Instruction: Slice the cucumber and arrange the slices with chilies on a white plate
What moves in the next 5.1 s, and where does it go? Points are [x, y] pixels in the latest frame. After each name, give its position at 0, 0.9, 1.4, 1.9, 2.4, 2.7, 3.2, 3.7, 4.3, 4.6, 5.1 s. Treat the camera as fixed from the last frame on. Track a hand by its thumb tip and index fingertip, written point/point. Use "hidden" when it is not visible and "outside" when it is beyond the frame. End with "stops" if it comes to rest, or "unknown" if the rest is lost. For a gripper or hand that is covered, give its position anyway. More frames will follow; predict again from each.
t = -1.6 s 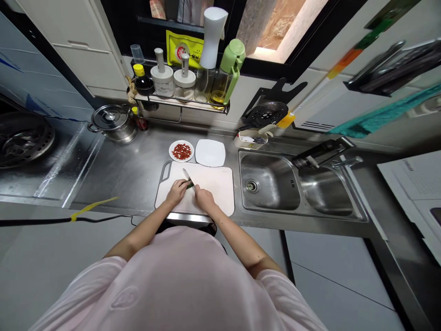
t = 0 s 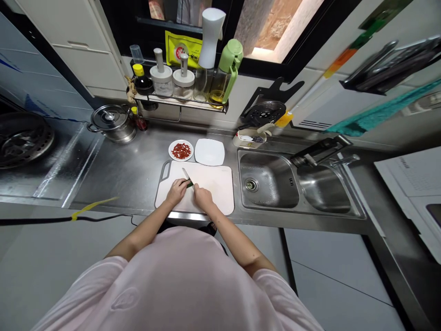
kitchen knife with black handle: [189, 179] [193, 185] [189, 179] [193, 186] [189, 179] [195, 189] [190, 181] [193, 185] [192, 184] [192, 183] [198, 194]
right hand: [199, 193]/[196, 189] [201, 198]/[198, 193] [197, 192]/[195, 187] [201, 200]/[199, 195] [198, 192]/[194, 187] [203, 203]/[200, 198] [199, 194]/[196, 189] [201, 199]/[198, 194] [200, 197]/[197, 192] [200, 196]/[197, 191] [207, 210]/[204, 202]

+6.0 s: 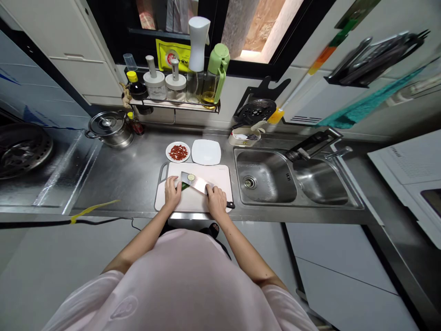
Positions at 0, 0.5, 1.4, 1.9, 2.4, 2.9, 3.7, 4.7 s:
kitchen knife with black handle: [199, 185] [200, 187] [208, 184] [207, 185] [206, 184] [201, 180] [192, 182] [190, 183]
thin round cucumber slice: [191, 177] [189, 180] [173, 167] stops
left hand: [180, 183]/[179, 177] [189, 182]/[189, 176] [173, 168]/[171, 166] [173, 167]/[173, 166] [175, 173]/[175, 171] [185, 189]/[184, 182] [185, 188]/[187, 183] [185, 188]/[188, 184]
right hand: [210, 194]/[207, 186] [210, 194]/[207, 185] [218, 197]/[218, 187] [218, 198]/[217, 188] [216, 197]/[215, 190] [206, 192]/[206, 193] [198, 192]/[200, 193] [197, 193]/[198, 193]

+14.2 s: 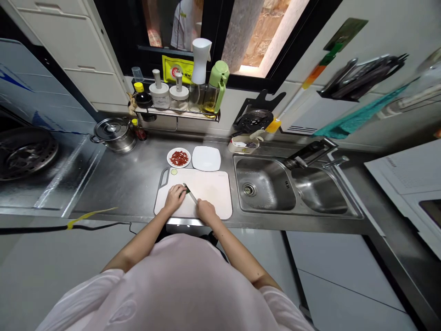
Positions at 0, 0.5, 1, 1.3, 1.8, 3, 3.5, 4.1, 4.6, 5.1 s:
kitchen knife with black handle: [192, 195] [195, 197] [202, 189] [205, 191] [204, 194] [207, 193] [209, 189] [209, 181] [195, 183] [190, 186]
thin round cucumber slice: hidden hidden [195, 183] [195, 184] [192, 188] [177, 171] stops
left hand: [185, 192]/[187, 190] [185, 192]/[187, 190] [178, 185]/[177, 178] [192, 187]/[193, 180] [191, 186]/[192, 185] [173, 173]/[175, 172] [167, 175]/[168, 173] [175, 190]/[177, 188] [182, 191]/[184, 189] [184, 191]/[186, 189]
right hand: [200, 206]/[199, 205] [201, 207]/[202, 208] [212, 199]/[211, 188] [214, 199]/[212, 187] [214, 201]/[212, 190] [218, 204]/[218, 193] [219, 202]/[218, 193] [211, 192]/[209, 191] [199, 194]/[198, 195] [196, 197]/[197, 197]

